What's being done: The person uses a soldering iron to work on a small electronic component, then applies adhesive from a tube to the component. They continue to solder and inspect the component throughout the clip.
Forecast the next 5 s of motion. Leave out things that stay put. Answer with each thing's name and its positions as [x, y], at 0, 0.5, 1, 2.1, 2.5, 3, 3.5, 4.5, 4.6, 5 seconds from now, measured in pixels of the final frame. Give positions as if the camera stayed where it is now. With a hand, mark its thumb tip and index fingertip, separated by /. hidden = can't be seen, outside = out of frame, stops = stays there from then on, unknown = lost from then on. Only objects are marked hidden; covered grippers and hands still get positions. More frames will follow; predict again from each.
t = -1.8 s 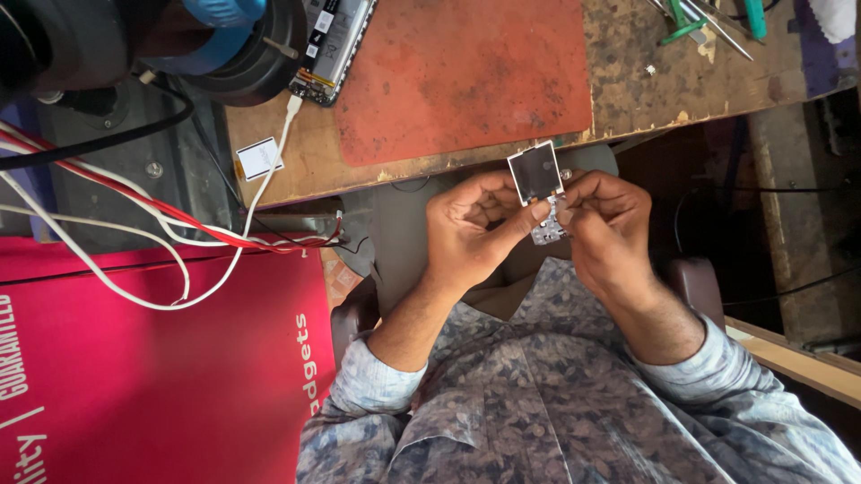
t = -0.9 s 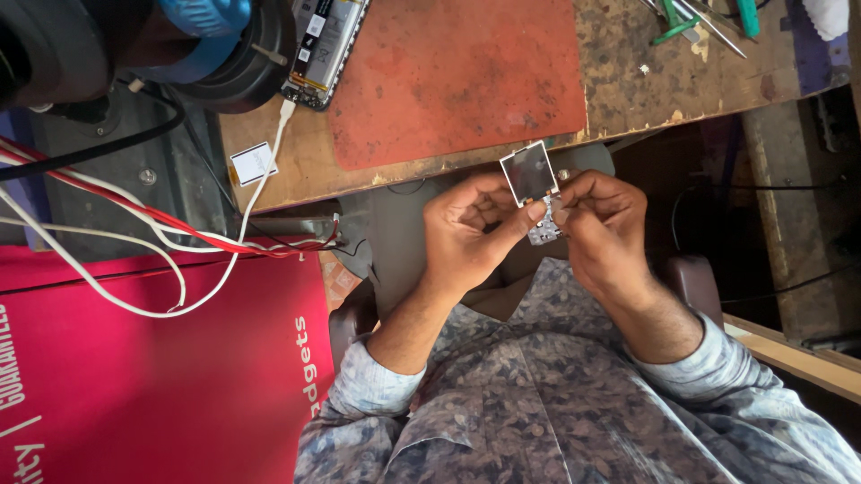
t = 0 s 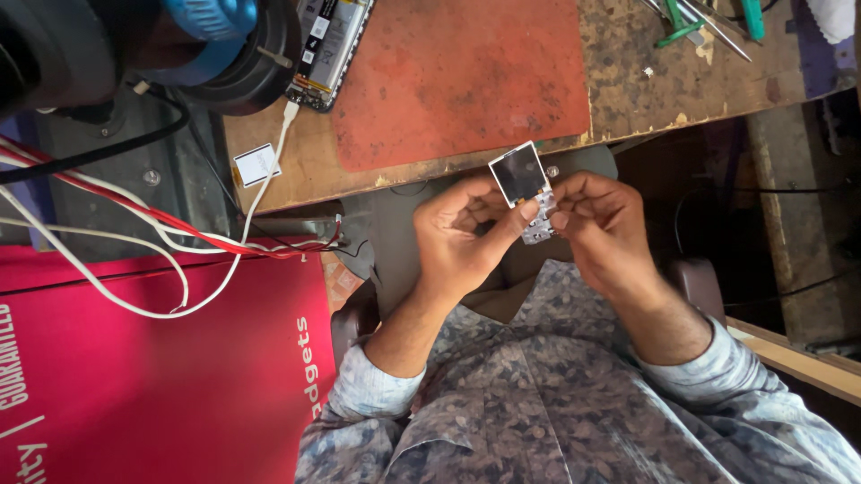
small phone circuit board with screen: [526, 194] [523, 192] [368, 280] [155, 393] [143, 403] [177, 356] [198, 315] [188, 327] [193, 328] [204, 307]
white charging cable with orange plug: [164, 233] [164, 233] [164, 233] [189, 217] [174, 310] [107, 392] [56, 339] [157, 361] [161, 360] [169, 343]
left hand: [528, 208]/[521, 184] [522, 214]/[511, 182] [375, 294]/[360, 274] [166, 399]/[145, 392] [156, 408]/[134, 400] [188, 368]/[168, 356] [200, 328]/[194, 305] [206, 336]/[180, 330] [207, 334]/[182, 328] [212, 307]/[183, 291]
right hand: [556, 216]/[551, 204] [550, 216]/[548, 206] [454, 252]/[439, 241] [283, 267]/[279, 264] [277, 309]/[258, 305] [282, 380]/[247, 348] [310, 341]/[297, 327] [282, 344]/[264, 334] [283, 343]/[267, 334] [326, 327]/[307, 282]

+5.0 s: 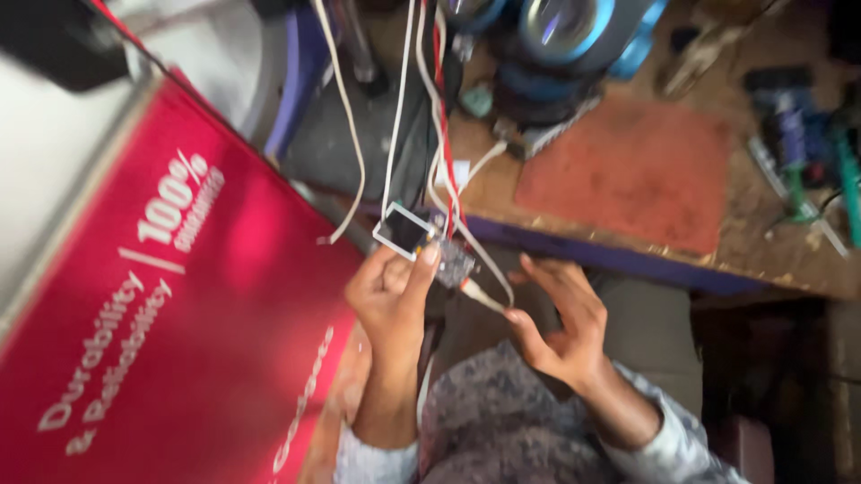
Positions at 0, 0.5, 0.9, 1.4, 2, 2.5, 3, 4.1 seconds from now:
small phone circuit board with screen: [426, 247] [457, 234] [465, 244] [476, 252] [477, 253] [478, 264] [486, 273] [501, 281]
white charging cable with orange plug: [471, 239] [504, 301] [506, 326] [509, 352] [511, 355] [511, 365] [511, 367] [510, 372]
left hand: [434, 250]/[420, 229] [460, 244]/[452, 217] [468, 255]/[462, 231] [477, 263]/[473, 239] [478, 262]/[476, 239] [481, 274]/[475, 252] [489, 287]/[483, 263] [503, 297]/[498, 271]
right hand: [509, 306]/[525, 263] [540, 319]/[540, 309] [536, 325]/[535, 312] [536, 330]/[534, 317] [532, 332]/[530, 320] [538, 329]/[547, 310] [518, 311]/[517, 285] [522, 301]/[519, 287]

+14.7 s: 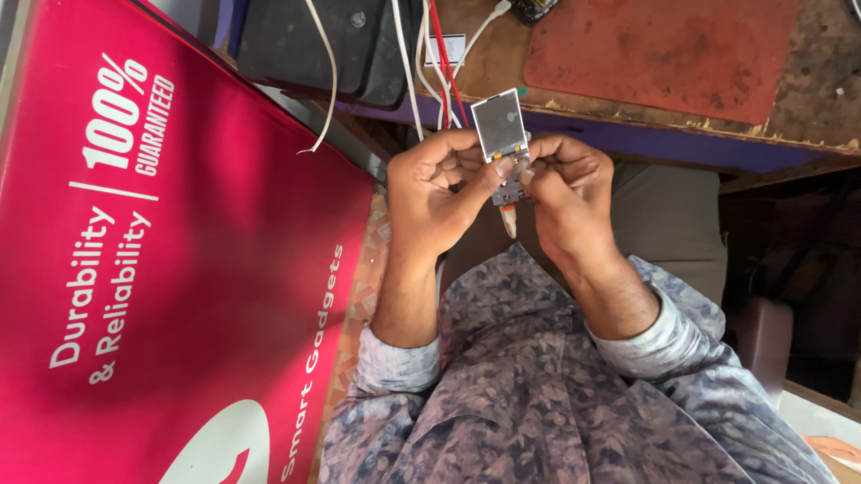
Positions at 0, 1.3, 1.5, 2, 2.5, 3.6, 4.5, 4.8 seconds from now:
small phone circuit board with screen: [504, 147] [454, 122] [412, 116] [573, 198] [682, 184] [816, 120] [788, 82] [778, 77]
white charging cable with orange plug: [510, 222] [505, 194] [473, 130] [432, 63] stops
small black phone battery with white label: hidden hidden hidden [569, 223] hidden hidden [696, 119] [687, 124]
left hand: [504, 163]/[498, 140] [454, 134]/[434, 114] [425, 131]/[401, 108] [570, 200]/[580, 170] [691, 186]/[700, 166] [811, 132]/[838, 98] [758, 107]/[809, 43] [763, 96]/[791, 35]
right hand: [528, 168]/[523, 159] [483, 185]/[505, 175] [464, 220]/[480, 198] [614, 206]/[593, 186] [715, 206]/[712, 178] outside [795, 169]/[821, 152] [764, 137]/[846, 66]

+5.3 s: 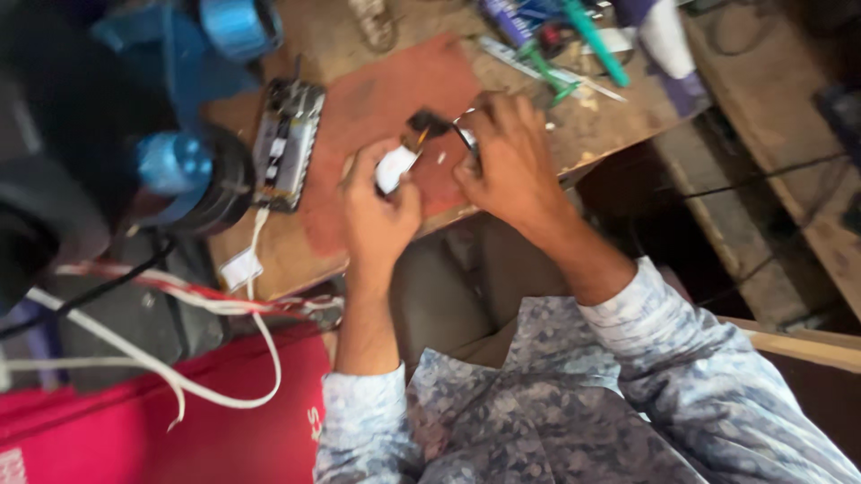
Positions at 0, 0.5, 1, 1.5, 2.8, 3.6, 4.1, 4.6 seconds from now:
small phone circuit board with screen: [408, 151] [436, 156] [435, 144] [446, 156] [425, 154] stops
small black phone battery with white label: [467, 137] [475, 117] [486, 93] [494, 108] stops
purple syringe tube with green plunger: [522, 39] [522, 39] [522, 39] [522, 39] [541, 55] [492, 195] [485, 191] [484, 192]
left hand: [405, 168]/[396, 134] [436, 178]/[433, 149] [430, 174]/[413, 153] [437, 177]/[423, 147] [416, 184]/[396, 153] [418, 187]/[403, 155] stops
right hand: [466, 161]/[462, 113] [473, 152]/[461, 122] [584, 130]/[581, 111] outside [534, 60]/[541, 36] [504, 222]/[517, 208] [500, 216]/[512, 206] [497, 215]/[509, 208]

